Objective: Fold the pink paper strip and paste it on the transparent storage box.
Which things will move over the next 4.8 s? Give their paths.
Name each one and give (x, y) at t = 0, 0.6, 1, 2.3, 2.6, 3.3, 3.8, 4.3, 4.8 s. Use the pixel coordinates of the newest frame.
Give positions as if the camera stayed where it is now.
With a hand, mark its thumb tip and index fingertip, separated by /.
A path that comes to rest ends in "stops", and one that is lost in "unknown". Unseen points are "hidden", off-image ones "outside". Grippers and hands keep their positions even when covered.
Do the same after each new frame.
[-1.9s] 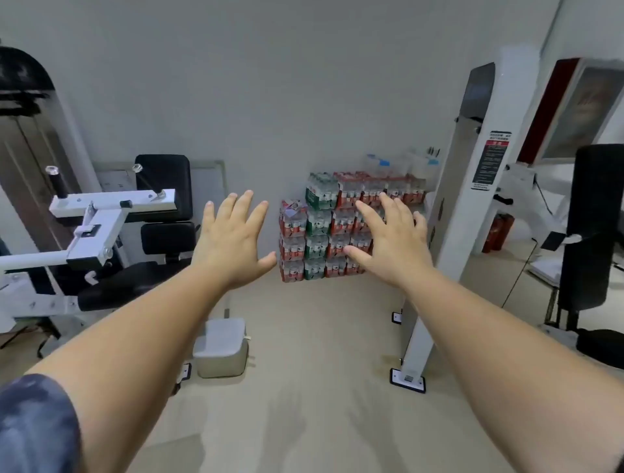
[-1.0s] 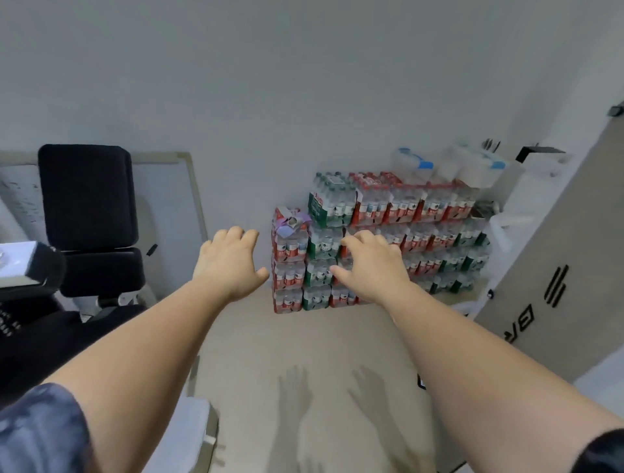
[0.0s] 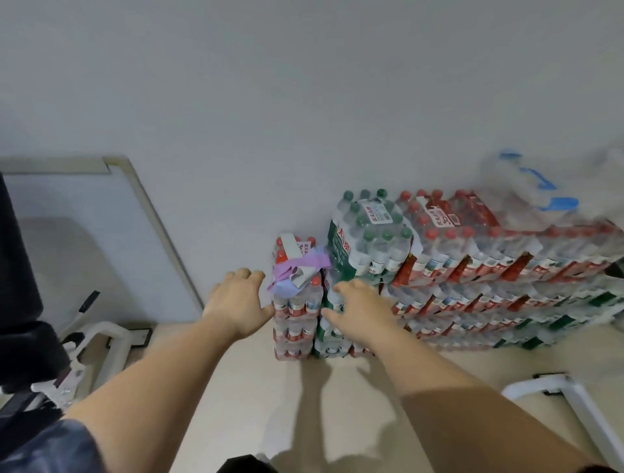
pink strip: (302, 263) (302, 263) (306, 264) (300, 258) (286, 243) (319, 200) (428, 222) (468, 229) (452, 229)
left hand: (273, 301)/(260, 278) (286, 252)/(279, 250) (293, 259)/(288, 256) (290, 243)/(290, 244) (285, 218)/(286, 218) (326, 165)/(318, 168) (436, 192)/(440, 182) (469, 192)/(472, 191) (444, 190)/(445, 189)
right hand: (323, 309)/(336, 287) (306, 259)/(315, 258) (298, 265)/(305, 263) (308, 246)/(308, 257) (293, 219)/(287, 229) (334, 174)/(331, 175) (444, 199)/(441, 197) (476, 196)/(474, 199) (457, 191)/(455, 197)

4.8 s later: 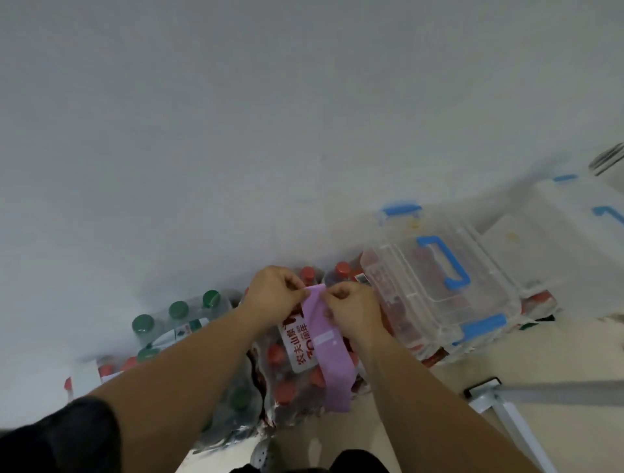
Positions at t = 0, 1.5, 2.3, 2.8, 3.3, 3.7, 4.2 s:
pink strip: (330, 349) (326, 336) stops
off-white strip: (86, 378) (86, 378) (87, 425) (88, 428) outside outside outside
left hand: (306, 292)/(305, 296) (43, 433)/(34, 430) (59, 403)/(67, 377) (62, 382)/(76, 373) outside outside (94, 423)/(89, 424)
right hand: (327, 291)/(323, 305) (54, 412)/(64, 400) (77, 396)/(93, 381) (79, 402)/(92, 382) (15, 406)/(7, 403) outside (141, 427)/(131, 406)

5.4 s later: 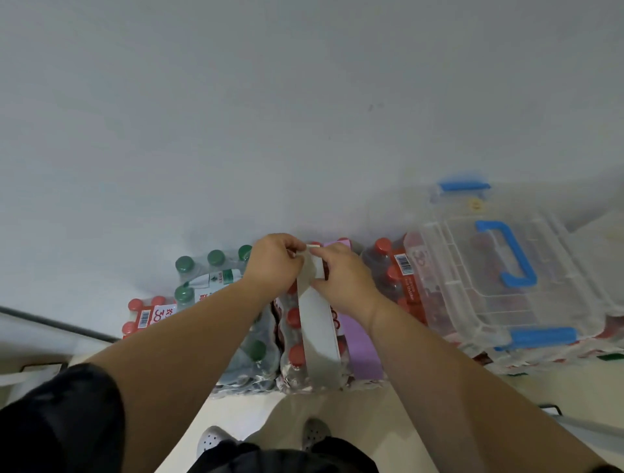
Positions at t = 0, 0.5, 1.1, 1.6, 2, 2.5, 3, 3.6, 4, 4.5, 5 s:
off-white strip: (319, 327) (315, 308) stops
lavender-blue strip: (138, 385) (138, 385) (138, 385) (161, 359) (174, 364) (157, 365) (115, 360) (50, 356) (116, 355) (216, 394) (225, 340)
left hand: (295, 256)/(303, 248) (307, 282)/(302, 260) (125, 323)/(125, 309) (115, 358)/(125, 351) (153, 346)/(159, 326) (154, 332)/(155, 335) (94, 337)/(99, 341) (8, 331)/(21, 330) (71, 328)/(82, 344) (173, 334)/(176, 344) (200, 286)/(201, 287)
right hand: (314, 278)/(310, 247) (310, 281)/(315, 252) (139, 308)/(151, 294) (139, 362)/(159, 349) (152, 361)/(173, 345) (138, 364)/(151, 337) (78, 376)/(88, 368) (37, 328)/(33, 322) (96, 338)/(93, 342) (201, 332)/(201, 337) (223, 284)/(222, 281)

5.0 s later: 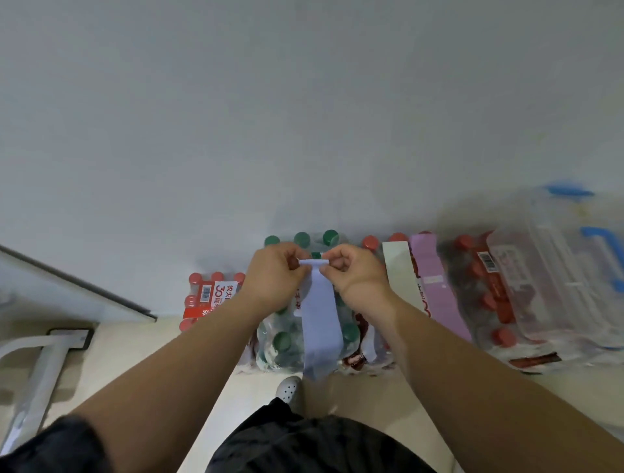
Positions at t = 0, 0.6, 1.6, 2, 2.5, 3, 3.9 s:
pink strip: (439, 288) (439, 288) (437, 301) (454, 303) (530, 346) outside outside
lavender-blue strip: (320, 320) (319, 311) (313, 282) stops
left hand: (304, 266)/(305, 268) (302, 253)/(303, 246) (411, 241)/(407, 238) (431, 239)/(436, 244) (518, 308)/(533, 302) outside outside
right hand: (324, 266)/(323, 263) (319, 249)/(327, 239) (430, 239)/(427, 236) (448, 233)/(443, 235) (533, 304)/(535, 301) (486, 465)/outside outside

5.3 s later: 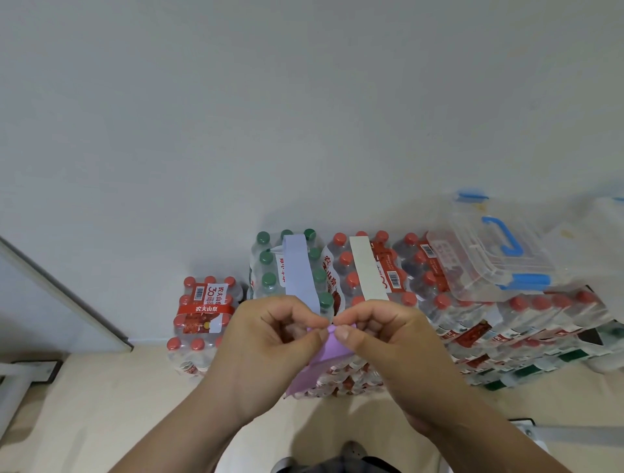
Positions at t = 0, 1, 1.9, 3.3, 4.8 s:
pink strip: (322, 359) (337, 346) (330, 334) (338, 340) (341, 342)
left hand: (320, 330)/(326, 327) (334, 323)/(340, 310) (340, 309)/(342, 297) (339, 312)/(348, 300) (339, 312)/(348, 297)
right hand: (336, 332)/(330, 325) (346, 321)/(341, 305) (344, 313)/(341, 300) (354, 310)/(351, 302) (355, 308)/(353, 296)

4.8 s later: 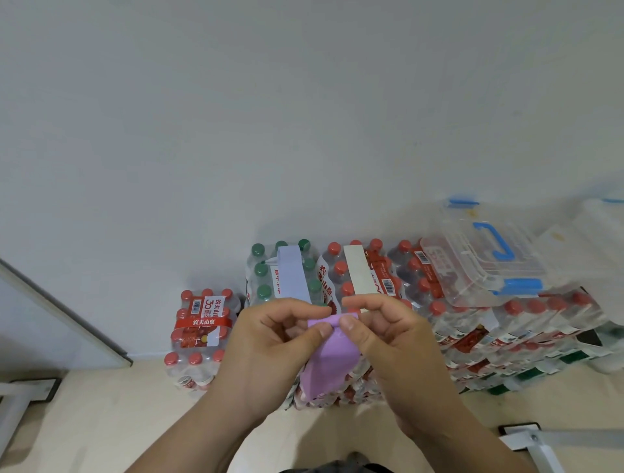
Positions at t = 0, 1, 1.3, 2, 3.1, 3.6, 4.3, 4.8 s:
pink strip: (330, 356) (330, 355) (332, 355) (334, 357) (338, 345) (365, 342) (473, 313) (550, 309)
left hand: (327, 326)/(334, 311) (324, 321)/(331, 308) (329, 325)/(337, 309) (329, 327)/(334, 314) (337, 324)/(343, 301) (356, 320)/(366, 304) (468, 298)/(471, 283) (538, 286)/(542, 283)
right hand: (344, 322)/(341, 310) (340, 320)/(339, 310) (346, 320)/(345, 311) (350, 327)/(347, 314) (353, 317)/(355, 310) (376, 322)/(382, 310) (478, 291)/(481, 292) (565, 290)/(555, 288)

